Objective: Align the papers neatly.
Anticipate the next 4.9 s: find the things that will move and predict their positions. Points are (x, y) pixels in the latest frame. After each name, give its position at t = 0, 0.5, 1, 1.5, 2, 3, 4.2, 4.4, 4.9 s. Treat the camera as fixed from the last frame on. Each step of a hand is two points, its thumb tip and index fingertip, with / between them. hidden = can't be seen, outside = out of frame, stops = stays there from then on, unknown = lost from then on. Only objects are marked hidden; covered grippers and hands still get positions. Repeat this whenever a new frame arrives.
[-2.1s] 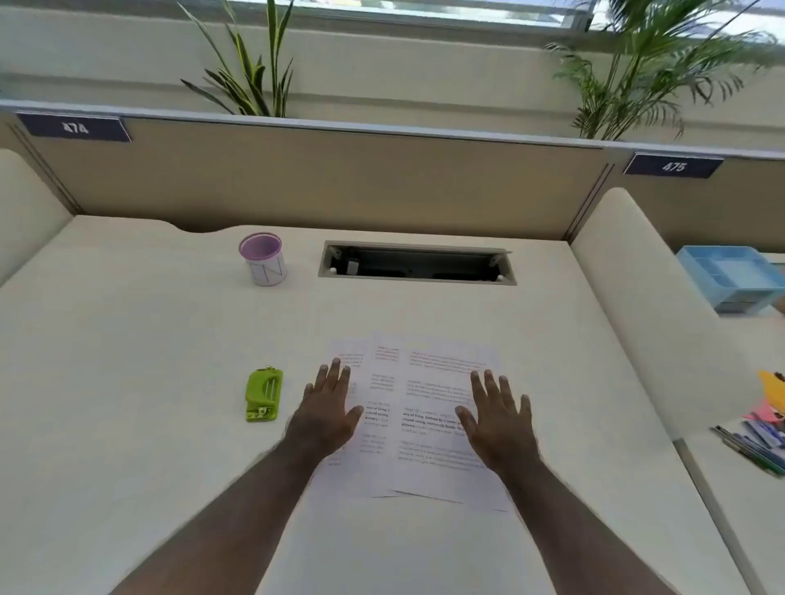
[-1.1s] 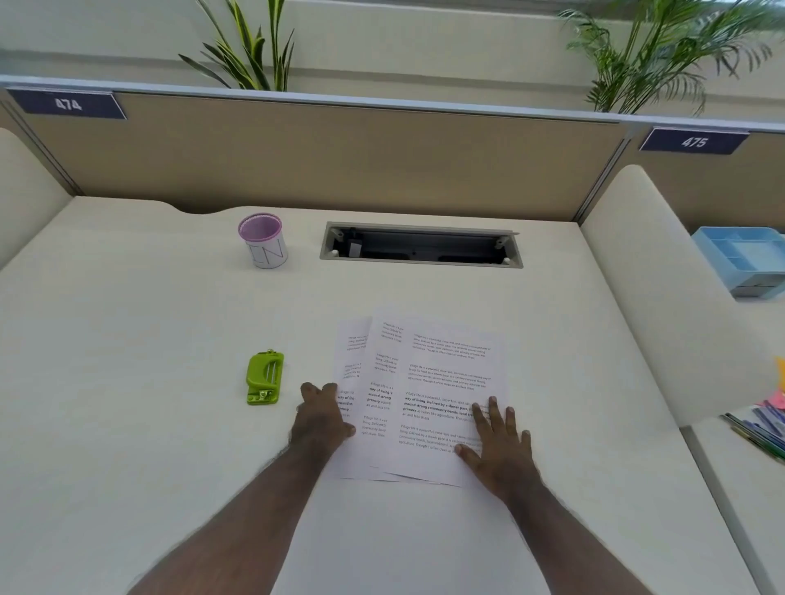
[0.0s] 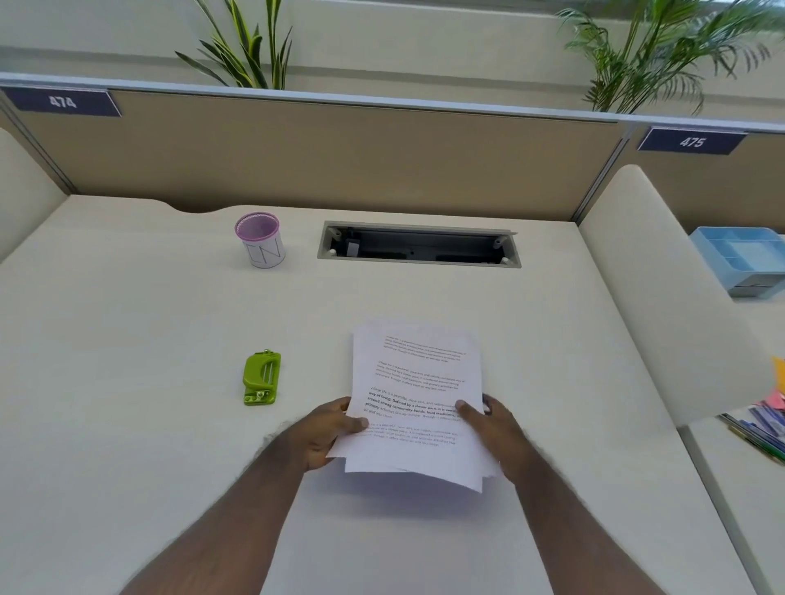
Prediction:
stack of printed papers: (415, 401) (413, 346) (421, 356) (420, 353) (404, 323) (409, 364) (414, 332) (415, 350) (393, 332)
left hand: (368, 429)/(377, 409) (377, 361)/(378, 339) (388, 351)/(388, 332) (389, 351)/(388, 331) (369, 327)/(371, 316) (340, 363)/(344, 342) (369, 339)/(376, 327) (365, 360)/(374, 347) (360, 351)/(363, 339)
right hand: (453, 406)/(464, 398) (453, 380)/(449, 369) (453, 362)/(454, 343) (447, 364)/(451, 342) (465, 372)/(506, 363) (475, 375)/(474, 362) (453, 348)/(447, 340) (452, 361)/(447, 352) (447, 378)/(465, 380)

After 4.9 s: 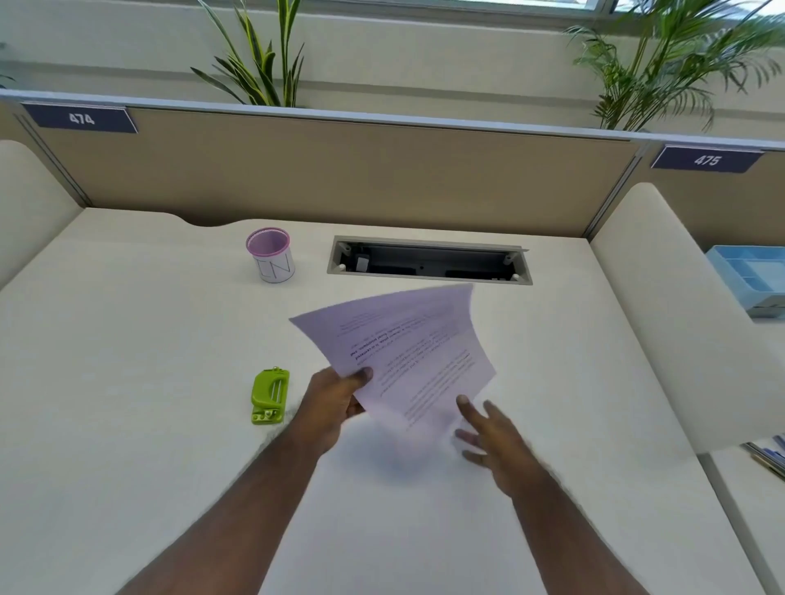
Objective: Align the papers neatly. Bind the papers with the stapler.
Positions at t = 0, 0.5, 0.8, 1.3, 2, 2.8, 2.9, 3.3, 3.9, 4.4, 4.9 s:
stack of printed papers: (405, 353) (423, 367) (415, 373) (413, 382) (401, 383) (393, 400) stops
green stapler: (270, 396) (270, 396) (270, 396) (270, 396) (270, 396) (276, 383) (288, 381) (310, 382) (321, 383) (327, 385) (332, 388)
left hand: (371, 372)/(374, 360) (331, 364)/(340, 357) (335, 378)/(338, 363) (332, 392)/(336, 385) (351, 448)/(353, 466) (285, 381)/(283, 382) (293, 381)/(295, 382) (313, 384)/(319, 383) (322, 388)/(328, 385) (331, 390)/(335, 388) (337, 387)/(323, 374)
right hand: (459, 401)/(477, 402) (493, 392)/(487, 378) (487, 392)/(486, 383) (485, 393)/(482, 384) (447, 409)/(438, 400) (444, 422)/(435, 416) stops

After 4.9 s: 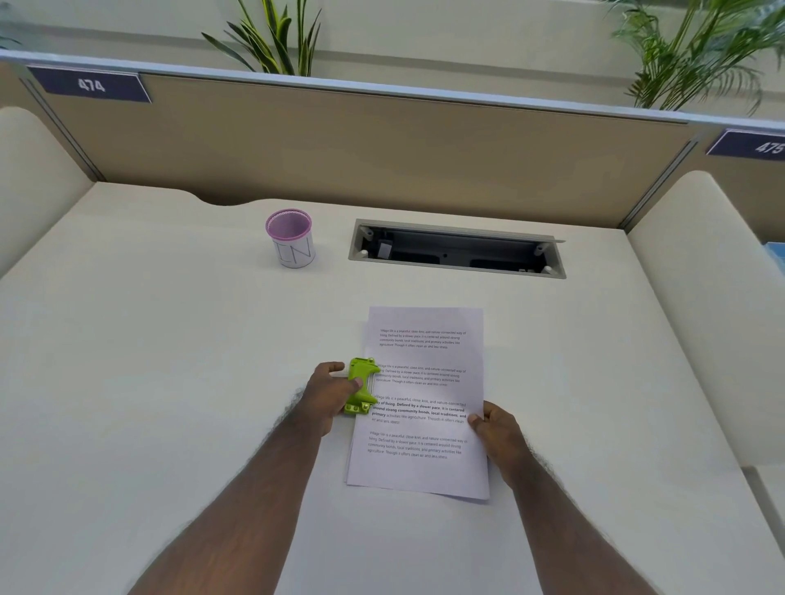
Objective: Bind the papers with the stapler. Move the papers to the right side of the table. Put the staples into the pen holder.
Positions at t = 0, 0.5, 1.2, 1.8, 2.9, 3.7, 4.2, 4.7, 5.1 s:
stack of printed papers: (421, 397) (420, 397) (421, 397) (455, 395) (494, 379) (547, 350) stops
green stapler: (361, 386) (361, 386) (360, 383) (323, 374) (303, 374) stops
left hand: (362, 382)/(347, 367) (358, 387)/(357, 381) (362, 384)/(355, 373) (317, 370)/(316, 375) (417, 380)/(434, 368) (493, 347)/(504, 341) (461, 335)/(465, 325) (343, 359)/(357, 343) (341, 374)/(357, 354)
right hand: (473, 420)/(461, 413) (471, 421)/(462, 412) (471, 421)/(460, 413) (500, 428)/(490, 420) (550, 404)/(540, 391) (611, 366)/(593, 357) (606, 367)/(599, 351) (446, 378)/(433, 361) (385, 378)/(371, 357)

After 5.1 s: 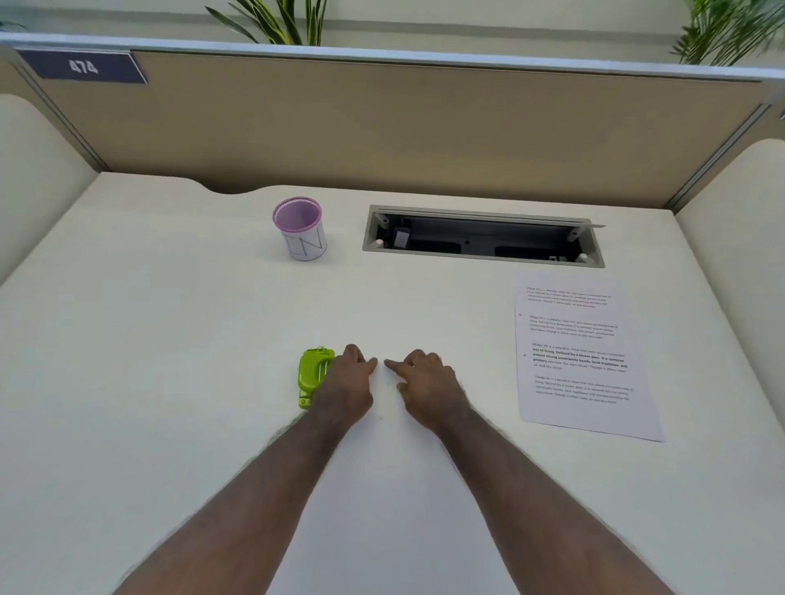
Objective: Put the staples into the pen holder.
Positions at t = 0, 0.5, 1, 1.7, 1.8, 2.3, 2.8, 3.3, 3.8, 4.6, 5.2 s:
left hand: (357, 378)/(373, 355) (383, 412)/(378, 400) (374, 407)/(375, 403) (364, 432)/(372, 421) (361, 399)/(372, 396) (322, 325)/(327, 332) (278, 220)/(283, 232) (281, 209)/(292, 204) (268, 203)/(279, 192) (281, 383)/(271, 354) (278, 381)/(272, 355)
right hand: (404, 383)/(389, 359) (393, 393)/(387, 382) (391, 377)/(389, 381) (397, 375)/(395, 377) (398, 365)/(397, 374) (398, 319)/(392, 325) (316, 213)/(321, 233) (309, 206)/(300, 211) (306, 198)/(296, 204) (396, 418)/(398, 399) (403, 408)/(396, 419)

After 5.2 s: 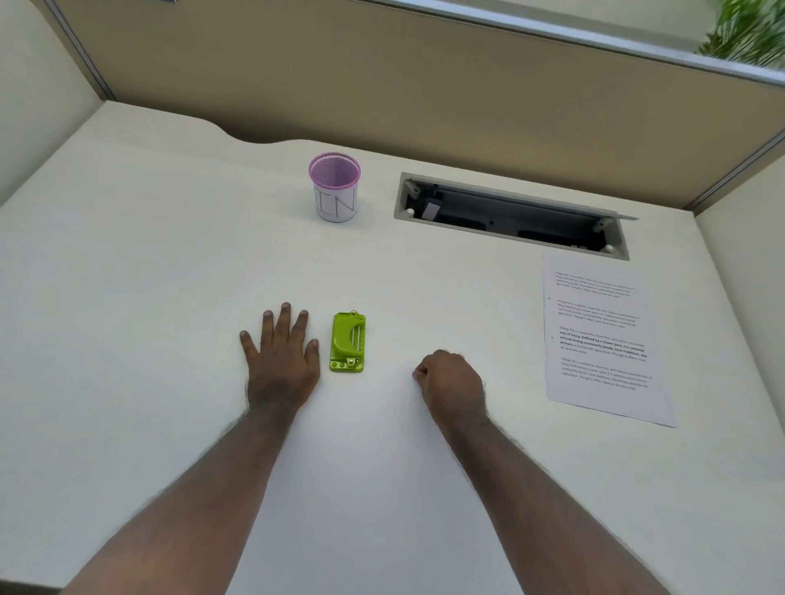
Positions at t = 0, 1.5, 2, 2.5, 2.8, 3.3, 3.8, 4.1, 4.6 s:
right hand: (436, 378)/(430, 388) (445, 376)/(435, 377) (438, 375)/(440, 380) (456, 375)/(455, 386) (439, 375)/(437, 381) (449, 375)/(440, 374) (463, 365)/(472, 370) (472, 329)/(470, 337) (387, 199)/(384, 213)

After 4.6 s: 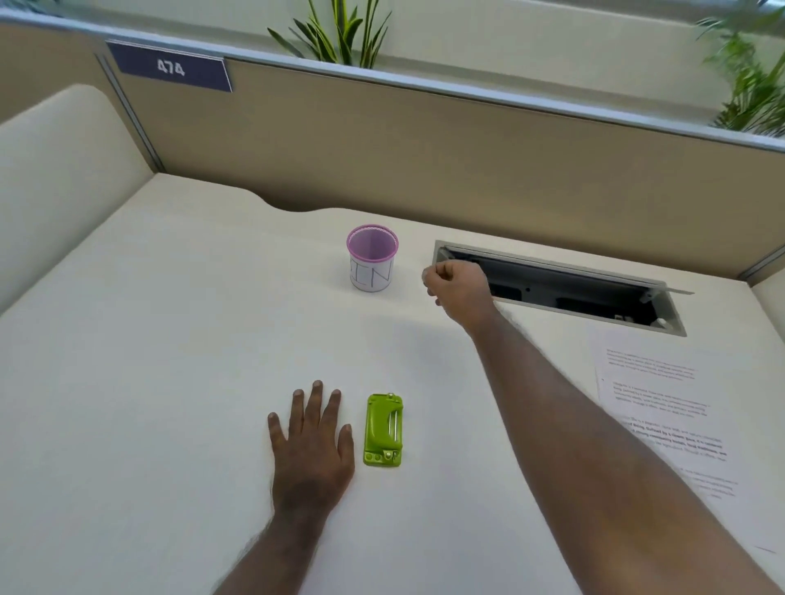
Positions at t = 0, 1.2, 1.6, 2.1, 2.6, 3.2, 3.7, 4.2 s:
right hand: (429, 275)/(425, 289) (463, 297)/(459, 294) (504, 470)/(503, 457) (510, 463)/(511, 481) (514, 465)/(509, 473) (534, 398)/(530, 413) (408, 250)/(411, 263) (388, 235)/(377, 237)

